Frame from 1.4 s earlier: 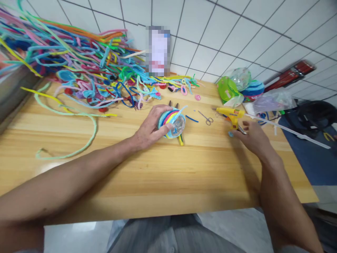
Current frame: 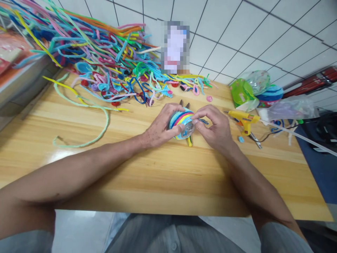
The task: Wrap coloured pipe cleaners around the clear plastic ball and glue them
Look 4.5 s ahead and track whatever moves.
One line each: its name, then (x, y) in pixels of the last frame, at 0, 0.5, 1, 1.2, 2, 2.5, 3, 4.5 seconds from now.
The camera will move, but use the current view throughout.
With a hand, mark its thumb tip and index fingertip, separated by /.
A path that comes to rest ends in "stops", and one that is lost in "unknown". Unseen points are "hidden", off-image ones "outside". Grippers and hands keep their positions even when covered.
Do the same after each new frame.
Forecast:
right hand: (194, 119)/(192, 121) (194, 121)/(192, 123) (190, 121)/(193, 123) (190, 122)/(193, 124) (189, 123)/(193, 125) (189, 123)/(193, 126) (190, 123)/(193, 126) (187, 126)/(192, 125)

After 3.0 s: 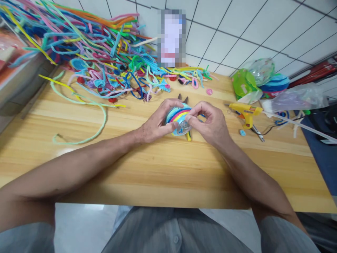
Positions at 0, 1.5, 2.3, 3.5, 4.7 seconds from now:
left hand: (180, 128)/(183, 108) (182, 123)/(182, 110) (183, 124)/(185, 109) (183, 126)/(183, 108) (182, 121)/(180, 106)

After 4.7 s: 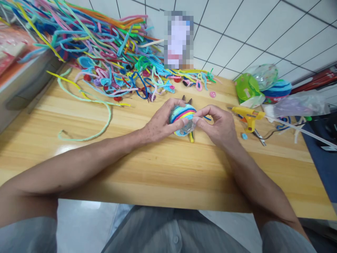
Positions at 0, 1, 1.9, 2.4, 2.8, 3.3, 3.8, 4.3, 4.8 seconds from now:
left hand: (187, 122)/(185, 108) (186, 121)/(187, 105) (185, 120)/(186, 108) (184, 119)/(186, 107) (186, 119)/(187, 107) (187, 118)/(186, 107) (184, 116)/(186, 107) (184, 122)/(186, 107) (183, 123)/(187, 107)
right hand: (194, 118)/(194, 120) (194, 116)/(193, 119) (194, 116)/(194, 120) (192, 117)/(191, 121) (193, 116)/(191, 120) (194, 118)/(188, 119) (198, 117)/(187, 118) (198, 118)/(187, 118) (200, 113)/(196, 112)

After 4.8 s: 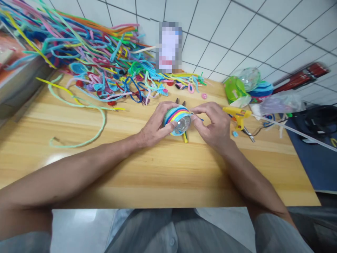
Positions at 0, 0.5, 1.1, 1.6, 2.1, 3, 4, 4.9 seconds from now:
yellow hot glue gun: (238, 113) (239, 113) (242, 116) (213, 124) (214, 124) (215, 127) (218, 126) (219, 127)
right hand: (192, 114)/(188, 113) (236, 126)/(246, 121) (223, 125)/(221, 124) (202, 133)/(205, 138) (203, 134)/(206, 140) (203, 138)/(209, 144) (204, 135)/(203, 137) (202, 137)/(204, 139)

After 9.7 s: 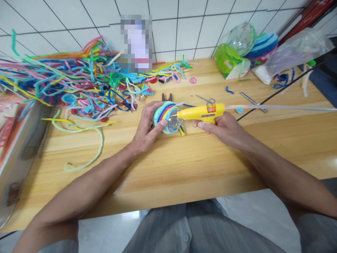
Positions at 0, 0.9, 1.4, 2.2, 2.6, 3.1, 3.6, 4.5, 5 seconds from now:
yellow hot glue gun: (203, 112) (203, 115) (203, 115) (202, 115) (204, 114) (266, 65) (260, 70) (248, 80) (248, 80)
right hand: (192, 126)/(195, 126) (192, 128)/(197, 128) (193, 127)/(198, 128) (195, 126)/(197, 128) (194, 125)/(202, 128) (244, 78)/(245, 80) unknown

